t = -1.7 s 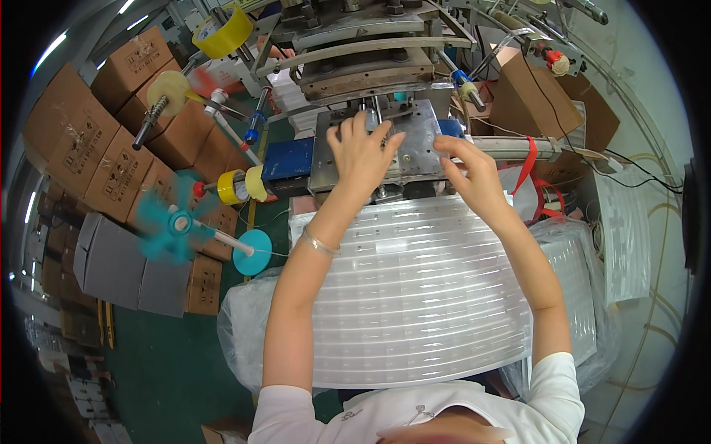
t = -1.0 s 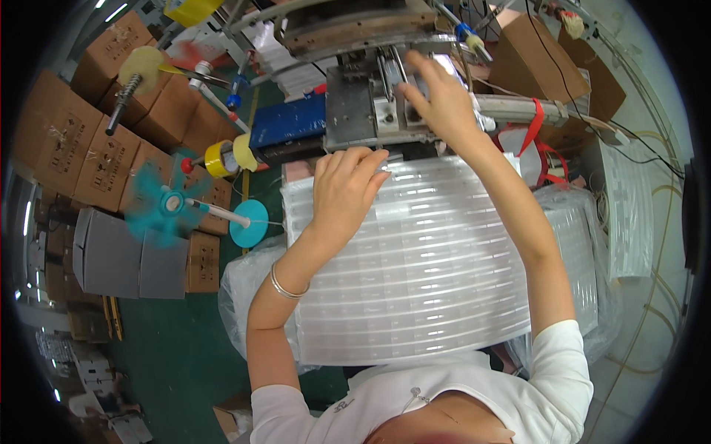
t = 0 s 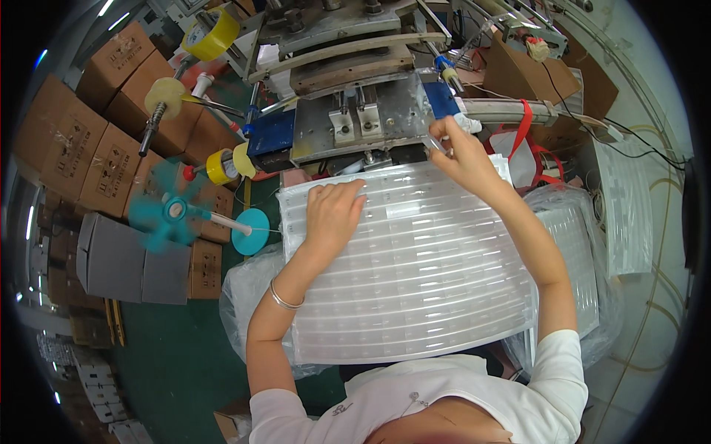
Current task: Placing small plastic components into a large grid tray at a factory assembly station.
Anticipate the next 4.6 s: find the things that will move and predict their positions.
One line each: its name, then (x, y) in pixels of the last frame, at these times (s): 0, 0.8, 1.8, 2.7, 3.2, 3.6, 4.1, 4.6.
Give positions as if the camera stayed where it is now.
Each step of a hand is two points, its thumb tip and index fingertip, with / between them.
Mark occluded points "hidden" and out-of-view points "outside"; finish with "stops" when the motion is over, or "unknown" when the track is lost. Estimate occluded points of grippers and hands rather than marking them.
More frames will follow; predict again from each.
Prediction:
small clear plastic tube: (349, 100) (376, 133) (400, 206) hidden hidden hidden hidden hidden
small clear plastic tube: (435, 143) (378, 85) (382, 94) (382, 94) (369, 111) (370, 154) (378, 178) (365, 180)
small clear plastic tube: hidden hidden (422, 206) (430, 156) (382, 89) stops
small clear plastic tube: hidden hidden hidden hidden hidden hidden (439, 207) (437, 142)
left hand: (363, 201)/(361, 186) (374, 145)/(372, 118) (398, 219)/(403, 207) (357, 131)/(340, 109) (371, 119)/(366, 100) (375, 158)/(368, 143) (385, 179)/(382, 167) (370, 181)/(370, 174)
right hand: (432, 150)/(435, 135) (380, 92)/(378, 79) (433, 212)/(425, 208) (437, 172)/(426, 154) (390, 96)/(386, 79) (402, 94)/(404, 80) (452, 211)/(438, 206) (439, 156)/(437, 140)

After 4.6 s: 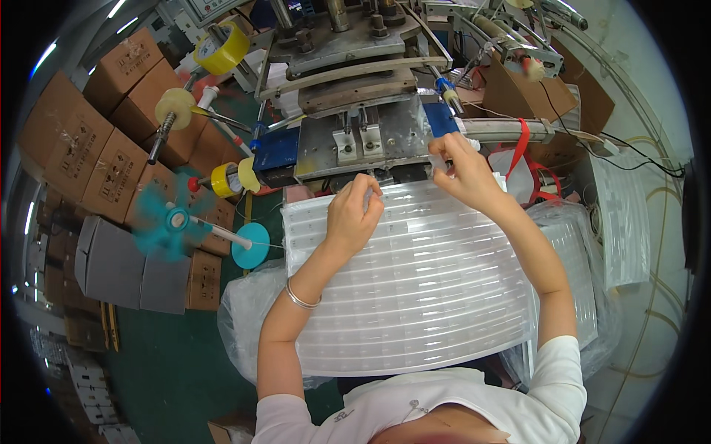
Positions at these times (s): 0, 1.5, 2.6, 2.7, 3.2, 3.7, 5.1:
small clear plastic tube: (353, 118) (426, 218) hidden hidden hidden hidden hidden
small clear plastic tube: (438, 161) (353, 107) (353, 107) (353, 107) (391, 121) (403, 181) hidden
small clear plastic tube: hidden (441, 171) (475, 158) (483, 157) (392, 104) (381, 101) (381, 101)
left hand: (373, 198)/(372, 192) (419, 229)/(422, 220) (437, 221)/(442, 202) (420, 189)/(421, 167) (387, 138)/(384, 122) (400, 197)/(401, 177) (376, 128)/(363, 110)
right hand: (439, 174)/(437, 159) (451, 178)/(444, 167) (478, 168)/(478, 157) (480, 166)/(479, 151) (397, 117)/(396, 101) (448, 150)/(446, 135) (461, 148)/(455, 128)

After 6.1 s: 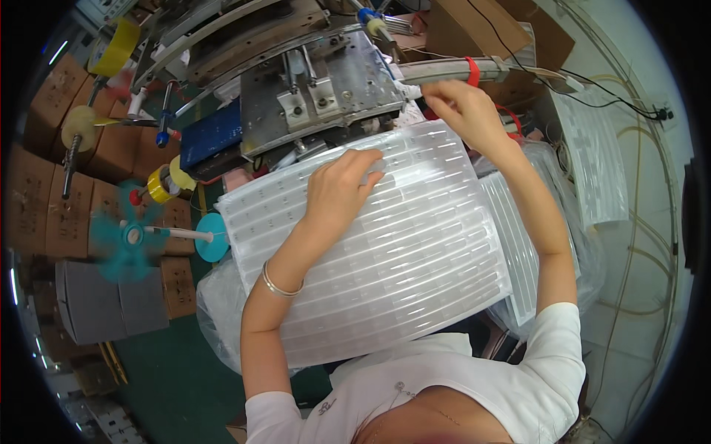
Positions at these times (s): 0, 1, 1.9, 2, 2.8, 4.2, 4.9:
small clear plastic tube: (297, 63) (297, 63) (365, 178) (367, 179) hidden hidden hidden
small clear plastic tube: hidden (450, 104) (300, 63) (297, 63) (300, 79) (235, 185) (196, 254)
small clear plastic tube: hidden hidden hidden hidden (303, 186) (277, 71) (246, 97)
left hand: (383, 177)/(378, 158) (414, 184)/(421, 162) (357, 195)/(363, 169) (364, 195)/(369, 169) (352, 219)/(350, 210) (246, 190)/(232, 173) (187, 249)/(188, 242)
right hand: (432, 103)/(426, 94) (453, 110)/(450, 95) (309, 80)/(310, 63) (315, 79)/(316, 61) (330, 172)/(318, 163) (309, 73)/(308, 64) (267, 263)/(251, 262)

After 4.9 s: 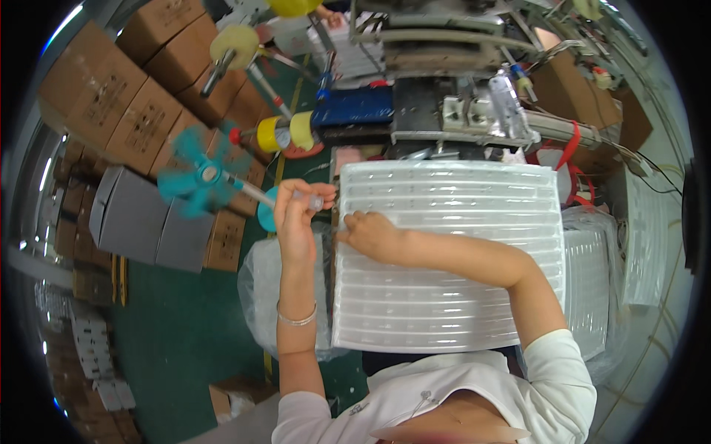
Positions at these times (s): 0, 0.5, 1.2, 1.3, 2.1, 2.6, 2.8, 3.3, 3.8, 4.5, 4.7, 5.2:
small clear plastic tube: (314, 202) (372, 187) hidden hidden hidden hidden hidden hidden hidden hidden hidden hidden
small clear plastic tube: (467, 89) (467, 89) (464, 81) (464, 111) (369, 211) hidden hidden hidden hidden hidden hidden hidden
small clear plastic tube: (345, 233) (451, 152) (490, 85) (468, 76) (474, 86) (474, 86) (474, 86) (474, 86) (504, 183) (473, 245) (417, 203) hidden
small clear plastic tube: hidden hidden hidden hidden (401, 221) (465, 160) (463, 168) (483, 135) (462, 78) (476, 86) stops
small clear plastic tube: hidden hidden hidden hidden hidden hidden hidden hidden hidden (421, 221) (426, 214) (482, 147)
left hand: (305, 195)/(308, 189) (371, 191)/(379, 176) (452, 104)/(444, 86) (440, 132)/(435, 113) (353, 232)/(355, 216) (366, 231)/(372, 216) (373, 222)/(375, 207) (447, 101)/(436, 82) (483, 211)/(489, 184) (453, 268)/(452, 248) (411, 214)/(405, 195) (387, 229)/(396, 214)
right hand: (357, 243)/(340, 237) (437, 171)/(435, 155) (478, 101)/(481, 83) (462, 95)/(460, 81) (407, 230)/(393, 223) (447, 174)/(451, 157) (448, 180)/(449, 175) (478, 149)/(473, 132) (463, 88)/(464, 78) (428, 226)/(416, 219) (433, 224)/(424, 219) (476, 159)/(472, 150)

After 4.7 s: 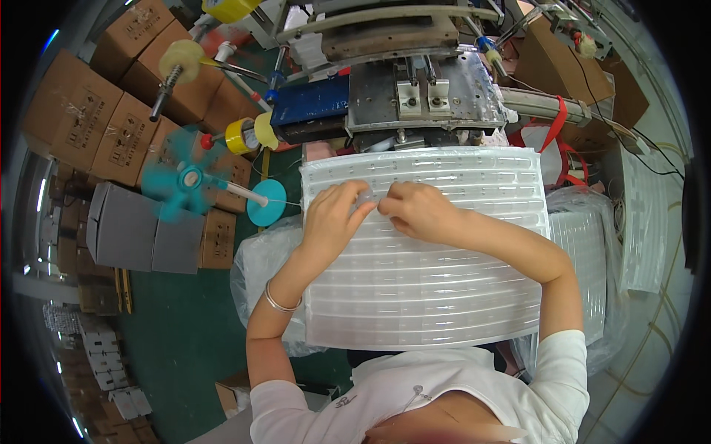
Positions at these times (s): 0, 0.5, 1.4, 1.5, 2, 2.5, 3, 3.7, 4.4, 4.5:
small clear plastic tube: (419, 67) (419, 67) (397, 115) (393, 136) (355, 160) (379, 204) (375, 170) hidden hidden hidden
small clear plastic tube: (384, 208) (432, 132) (421, 56) (419, 49) (421, 60) (421, 60) (421, 60) (406, 143) (390, 200) (391, 200)
small clear plastic tube: hidden hidden hidden hidden hidden (405, 194) (456, 123) (415, 61) stops
left hand: (370, 208)/(361, 189) (353, 223)/(360, 207) (395, 131)/(396, 109) (391, 153)/(391, 131) (359, 174)/(359, 157) (378, 210)/(383, 200) (370, 177)/(375, 166) (401, 154)/(401, 134) (382, 216)/(381, 204) (386, 212)/(385, 198)
right hand: (399, 215)/(389, 210) (435, 144)/(431, 133) (419, 72)/(417, 58) (420, 69)/(418, 56) (429, 181)/(412, 171) (420, 201)/(410, 185) (461, 134)/(452, 118) (418, 72)/(417, 60) (434, 215)/(423, 209) (437, 216)/(427, 212)

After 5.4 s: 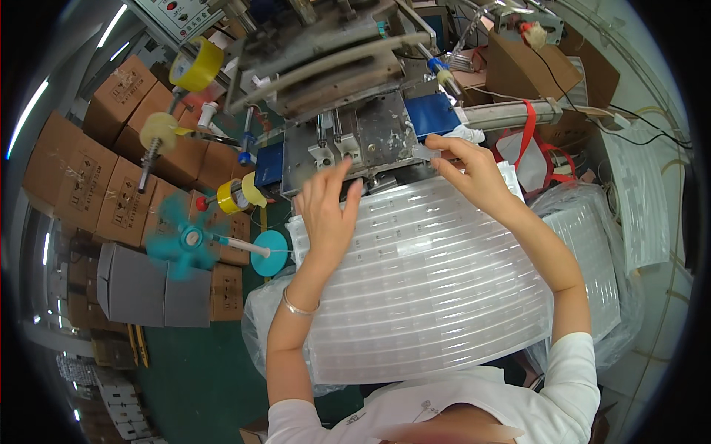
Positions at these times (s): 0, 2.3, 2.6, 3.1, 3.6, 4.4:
small clear plastic tube: (327, 123) (344, 258) (339, 267) (324, 280) (316, 269) (502, 253)
small white handheld object: hidden hidden (612, 256) (613, 234) (616, 201) (617, 214)
left hand: (359, 186)/(350, 163) (350, 268)/(347, 253) (346, 274)/(340, 260) (334, 283)/(329, 270) (328, 267)/(322, 254) (511, 257)/(519, 241)

